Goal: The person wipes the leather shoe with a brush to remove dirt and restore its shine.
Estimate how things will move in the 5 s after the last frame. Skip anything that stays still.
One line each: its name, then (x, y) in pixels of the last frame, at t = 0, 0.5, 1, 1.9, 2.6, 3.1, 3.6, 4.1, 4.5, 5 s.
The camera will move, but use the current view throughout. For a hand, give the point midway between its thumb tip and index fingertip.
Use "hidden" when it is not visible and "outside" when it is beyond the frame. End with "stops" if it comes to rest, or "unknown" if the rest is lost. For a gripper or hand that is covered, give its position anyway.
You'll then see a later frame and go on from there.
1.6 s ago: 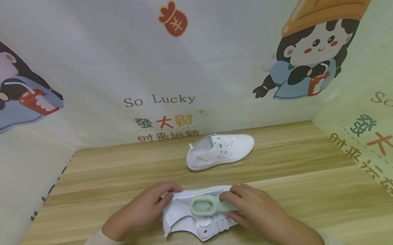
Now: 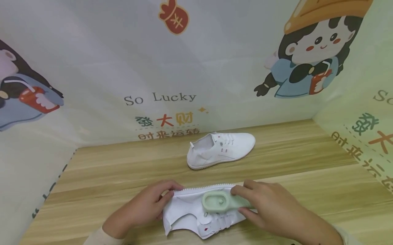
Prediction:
light green shoe brush: (227, 201) (230, 200) (219, 202) (225, 200) (231, 199) (224, 200) (216, 203) (219, 202) (223, 201) (225, 200)

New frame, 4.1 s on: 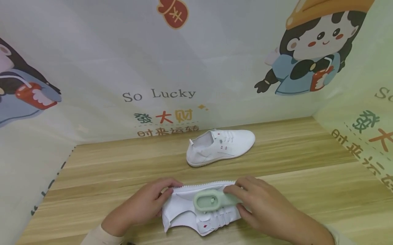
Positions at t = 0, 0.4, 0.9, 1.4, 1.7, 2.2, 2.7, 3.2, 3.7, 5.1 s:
white leather shoe: (206, 214) (206, 213) (206, 212) (206, 213) (207, 214) (206, 217) (205, 214) (208, 205) (211, 204) (147, 190)
light green shoe brush: (219, 199) (222, 199) (224, 197) (221, 199) (215, 201) (212, 204) (223, 198) (230, 183) (237, 164) (248, 172)
left hand: (177, 184) (176, 184) (176, 184) (176, 184) (177, 184) (177, 185) (176, 184) (177, 182) (176, 181) (114, 180)
right hand: (224, 192) (227, 191) (229, 190) (226, 193) (221, 196) (218, 197) (231, 189) (234, 180) (239, 166) (249, 171)

